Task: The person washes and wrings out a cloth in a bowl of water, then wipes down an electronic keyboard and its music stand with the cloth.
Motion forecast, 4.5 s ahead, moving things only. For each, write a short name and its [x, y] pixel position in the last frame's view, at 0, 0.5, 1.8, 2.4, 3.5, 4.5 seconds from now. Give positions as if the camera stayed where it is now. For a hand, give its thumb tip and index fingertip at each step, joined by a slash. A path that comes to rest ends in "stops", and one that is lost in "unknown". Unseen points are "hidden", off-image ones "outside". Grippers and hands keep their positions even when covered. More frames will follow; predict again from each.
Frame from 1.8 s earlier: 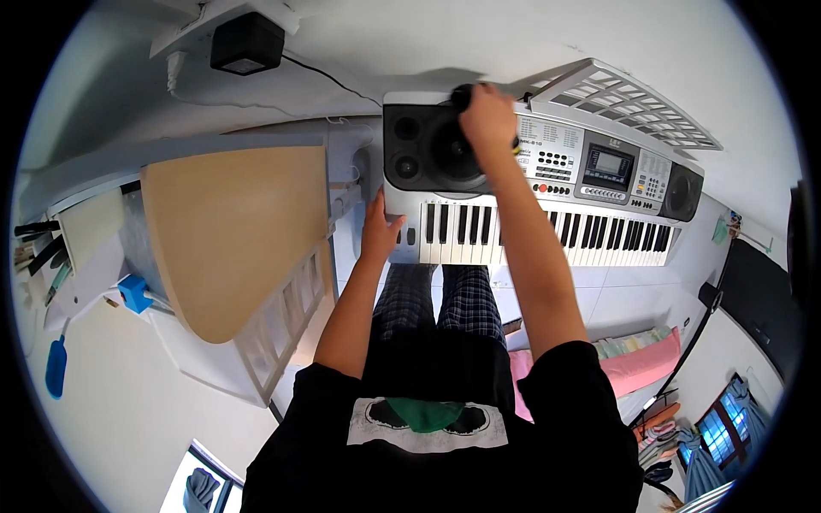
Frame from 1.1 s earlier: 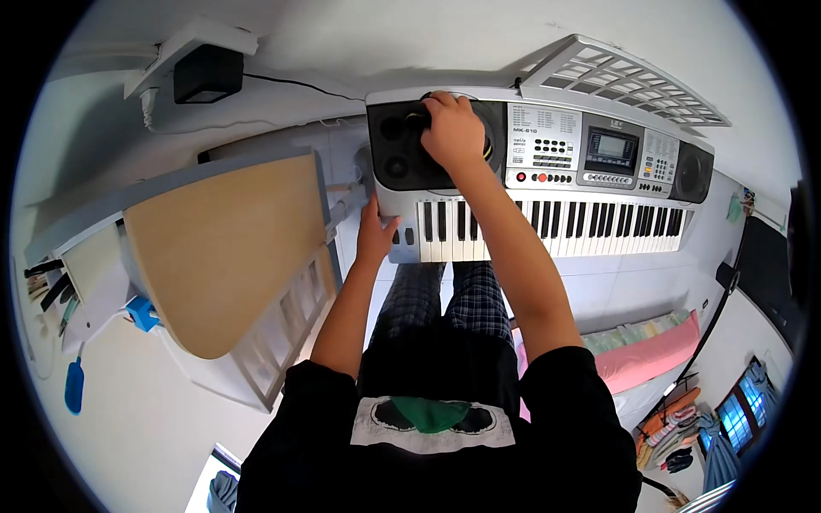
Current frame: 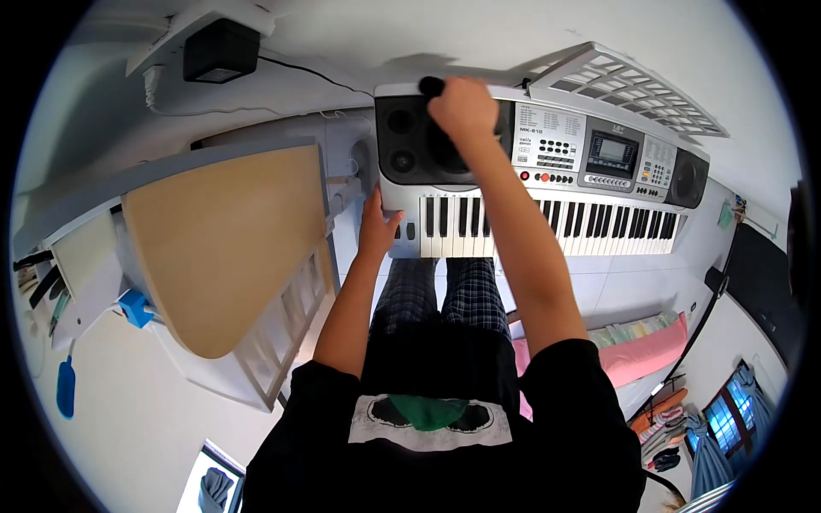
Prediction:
black and yellow cloth: [435, 88] [499, 101] [535, 109] [588, 112] [593, 118] [628, 126]
left hand: [401, 215]/[379, 182] [401, 213]/[379, 181] [501, 118]/[509, 86] [497, 114]/[509, 87] [490, 110]/[502, 86] [496, 115]/[507, 86]
right hand: [445, 100]/[451, 95] [497, 111]/[502, 103] [544, 122]/[549, 97] [598, 116]/[597, 116] [603, 122]/[602, 120] [630, 133]/[632, 120]

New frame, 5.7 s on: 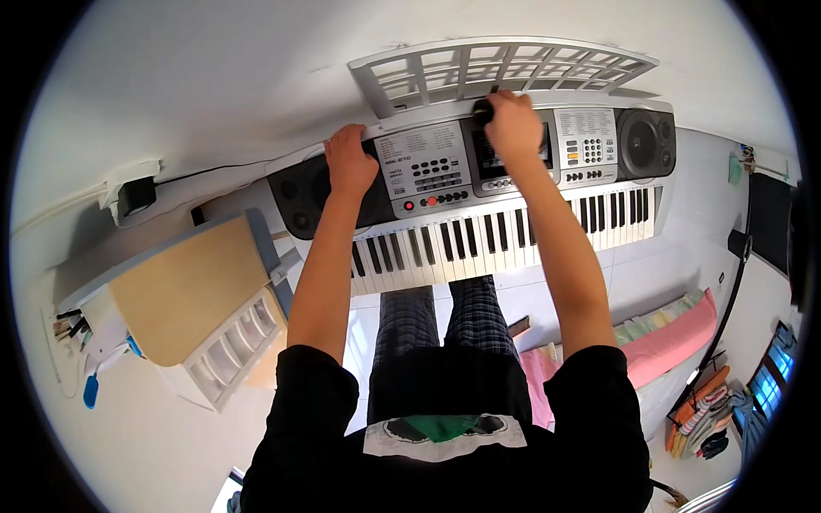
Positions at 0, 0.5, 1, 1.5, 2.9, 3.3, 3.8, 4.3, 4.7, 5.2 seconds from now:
black and yellow cloth: [485, 113] [459, 117] [480, 113] [515, 104] [553, 106] [527, 112] [550, 110] [581, 105] [589, 105] [605, 102]
left hand: [361, 154]/[363, 129] [360, 155]/[362, 129] [362, 154]/[363, 130] [361, 155]/[363, 130] [361, 153]/[362, 131] [363, 150]/[362, 129] [365, 151]/[363, 129] [364, 150]/[361, 129] [365, 152]/[361, 130] [521, 156]/[533, 128]
right hand: [497, 119]/[493, 106] [474, 120]/[469, 110] [495, 114]/[494, 113] [525, 106]/[524, 98] [557, 111]/[558, 97] [540, 110]/[537, 108] [562, 109]/[561, 109] [592, 108]/[590, 105] [599, 106]/[598, 108] [616, 116]/[619, 97]

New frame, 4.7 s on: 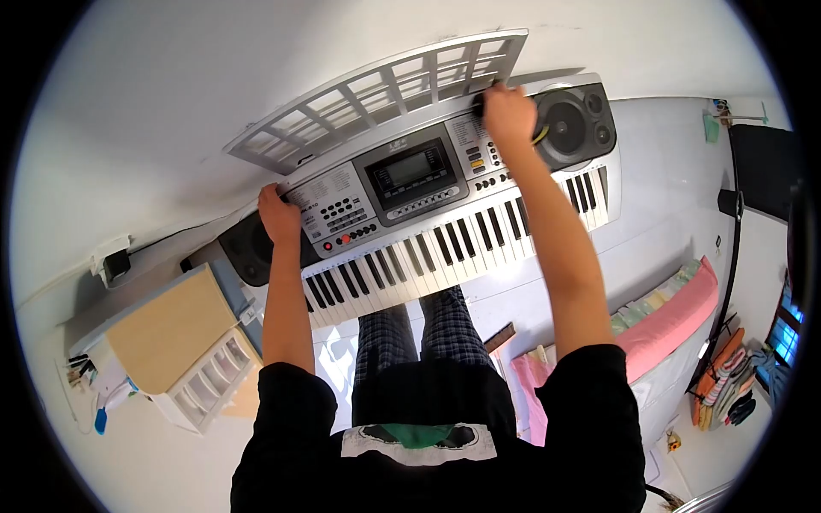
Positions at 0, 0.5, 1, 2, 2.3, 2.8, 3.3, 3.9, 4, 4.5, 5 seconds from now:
black and yellow cloth: [482, 105] [498, 97] [494, 98] [488, 302] [467, 314] [466, 344] [442, 307] [430, 279] [429, 281] [417, 238] [414, 223]
silver electronic keyboard with stand: [426, 210] [426, 210] [426, 210] [426, 210] [426, 210] [426, 210] [426, 210] [426, 210] [426, 210] [373, 227] [363, 203]
left hand: [282, 204]/[275, 186] [401, 182]/[405, 152] [427, 158]/[420, 128] [325, 310]/[333, 296] [325, 311]/[333, 296] [341, 320]/[349, 306] [353, 284]/[338, 281] [346, 246]/[328, 247] [342, 244]/[324, 245] [346, 244]/[334, 246] [346, 247]/[341, 250]
right hand: [493, 103]/[494, 105] [514, 107]/[513, 87] [506, 100]/[505, 96] [514, 291]/[498, 282] [493, 303]/[481, 294] [485, 317]/[468, 322] [460, 295]/[454, 288] [435, 263]/[432, 257] [433, 267]/[430, 261] [422, 222]/[414, 226] [421, 208]/[411, 209]

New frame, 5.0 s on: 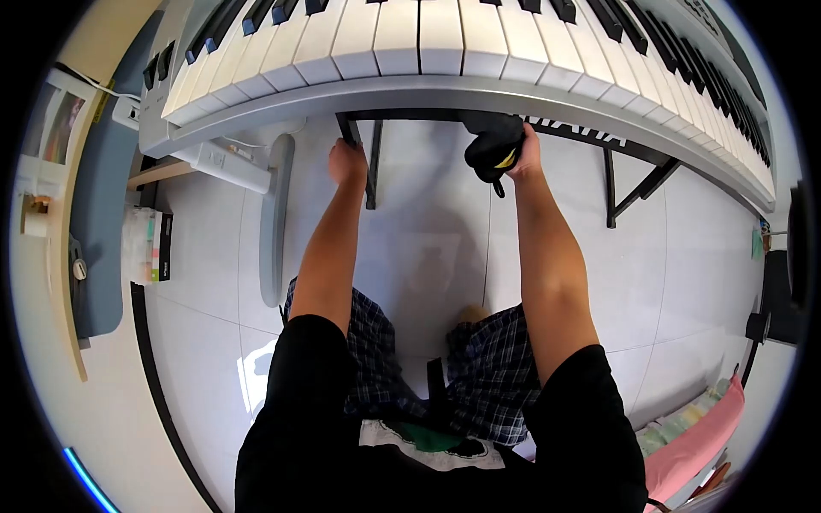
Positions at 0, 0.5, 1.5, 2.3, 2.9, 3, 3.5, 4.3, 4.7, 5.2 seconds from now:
black and yellow cloth: [495, 145] [488, 158] [483, 275] hidden hidden hidden hidden hidden hidden hidden
silver electronic keyboard with stand: [449, 26] [473, 24] [548, 57] outside stops
left hand: [359, 145]/[347, 148] [352, 149]/[342, 153] [361, 222]/[347, 203] unknown
right hand: [519, 120]/[502, 116] [507, 121]/[491, 119] [511, 189]/[496, 189] unknown

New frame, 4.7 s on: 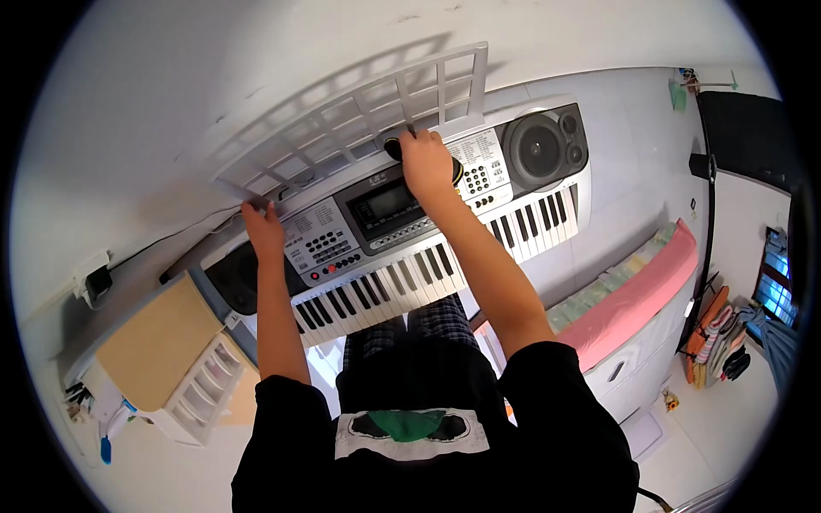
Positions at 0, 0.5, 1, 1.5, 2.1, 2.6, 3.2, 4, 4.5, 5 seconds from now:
black and yellow cloth: [399, 150] [457, 122] [484, 143] [478, 95] [482, 104] [470, 54] [382, 71] [469, 42] [472, 42] [418, 59]
right hand: [413, 148]/[410, 143] [467, 122]/[467, 119] [490, 134]/[511, 116] [484, 95]/[495, 76] [489, 113]/[495, 101] [478, 74]/[489, 51] [398, 74]/[393, 68] [479, 53]/[472, 34] [486, 53]/[476, 34] [430, 67]/[424, 50]

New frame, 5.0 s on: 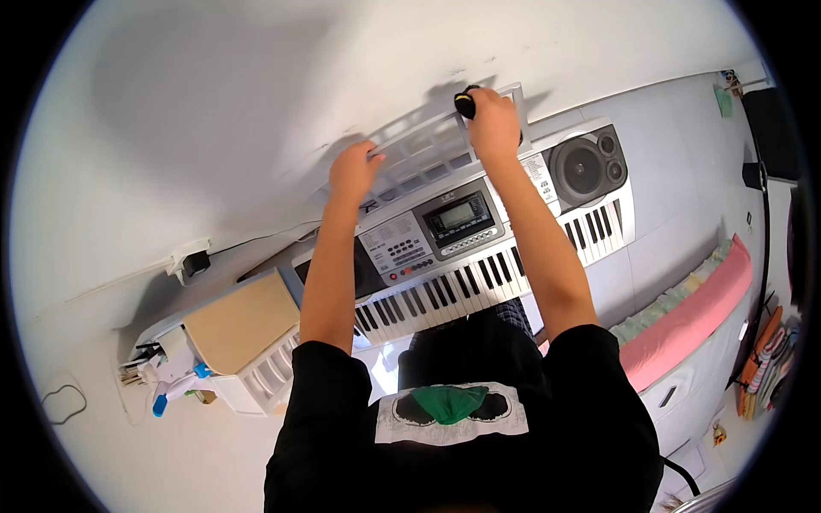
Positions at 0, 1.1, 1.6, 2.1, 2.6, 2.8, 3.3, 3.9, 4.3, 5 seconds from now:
black and yellow cloth: [468, 104] [436, 118] [406, 139] [386, 149] [433, 125] [428, 126] [354, 168] [360, 166] [375, 155] [338, 179]
left hand: [383, 157]/[374, 149] [377, 159]/[371, 149] [377, 159]/[371, 150] [376, 160]/[372, 152] [340, 182]/[329, 166] [328, 197]/[320, 183] [327, 194]/[323, 185] [328, 194]/[323, 185] [329, 194]/[323, 183] [329, 195]/[317, 178]
right hand: [477, 110]/[472, 97] [445, 120]/[439, 106] [413, 140]/[414, 135] [395, 150]/[395, 146] [444, 126]/[438, 119] [437, 128]/[433, 120] [362, 167]/[362, 165] [373, 168]/[361, 155] [385, 156]/[378, 149] [346, 181]/[339, 169]

